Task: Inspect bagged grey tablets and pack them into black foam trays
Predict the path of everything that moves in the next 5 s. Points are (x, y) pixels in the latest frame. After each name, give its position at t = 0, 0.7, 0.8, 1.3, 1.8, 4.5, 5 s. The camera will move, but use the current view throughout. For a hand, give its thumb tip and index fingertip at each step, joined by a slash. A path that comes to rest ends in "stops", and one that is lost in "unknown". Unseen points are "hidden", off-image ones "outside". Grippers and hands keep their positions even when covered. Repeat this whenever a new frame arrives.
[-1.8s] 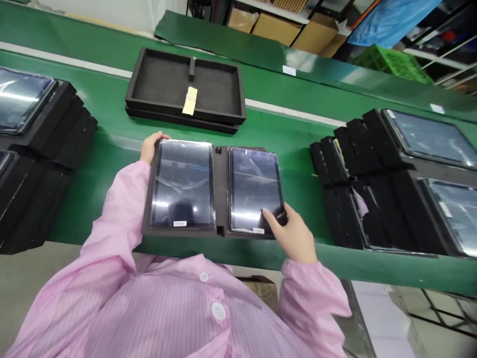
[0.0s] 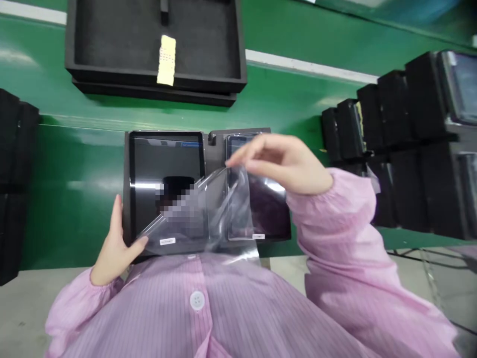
bagged grey tablet: (259, 194) (259, 194) (259, 194) (259, 194) (259, 194) (174, 166) (214, 180)
bagged grey tablet: (167, 189) (167, 189) (167, 189) (167, 189) (167, 189) (186, 190) (225, 139)
left hand: (147, 231)/(117, 195) (203, 235)/(227, 210) (221, 247)/(248, 228) (219, 244)/(242, 233) (221, 242)/(227, 231) unknown
right hand: (238, 169)/(248, 171) (283, 138)/(277, 135) (277, 145)/(273, 140) (282, 146)/(282, 149) (290, 103)/(259, 141) (205, 171)/(221, 175) (249, 187)/(242, 176)

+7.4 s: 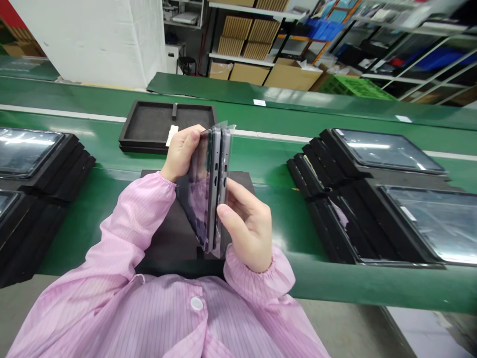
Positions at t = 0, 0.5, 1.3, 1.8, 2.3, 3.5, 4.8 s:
bagged grey tablet: (209, 189) (198, 194) (181, 161) (185, 161) (191, 167) (188, 175) (189, 169)
bagged grey tablet: (222, 189) (216, 193) (190, 160) (193, 160) (200, 166) stops
right hand: (215, 203)/(210, 172) (192, 231)/(200, 183) (193, 229)/(183, 191) (201, 226)/(188, 191) (194, 216)/(194, 186) (189, 212)/(186, 181) (174, 224)/(187, 168)

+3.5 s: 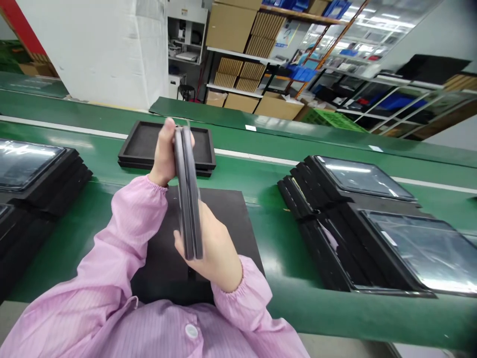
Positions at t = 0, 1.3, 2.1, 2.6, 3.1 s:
bagged grey tablet: (183, 194) (185, 190) (201, 209) (181, 187) (184, 183)
bagged grey tablet: (193, 192) (195, 190) (216, 219) (190, 186) (194, 182)
right hand: (182, 231)/(181, 200) (167, 244)/(183, 188) (182, 251)/(184, 219) (181, 260)/(175, 218) (185, 263)/(177, 213)

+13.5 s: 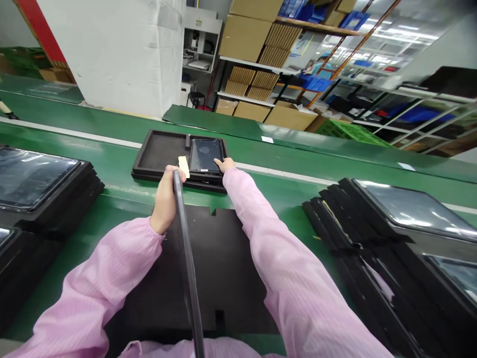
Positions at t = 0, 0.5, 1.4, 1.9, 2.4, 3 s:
bagged grey tablet: (189, 261) (204, 278) (228, 327) outside (223, 256) (238, 265)
bagged grey tablet: (206, 157) (216, 167) stops
left hand: (168, 161)/(180, 181) (200, 167)/(207, 193) (233, 215)/(237, 213) unknown
right hand: (215, 160)/(219, 160) (231, 196)/(217, 193) (250, 289)/(240, 214) (252, 320)/(266, 251) outside/(309, 334) (259, 290)/(253, 302)

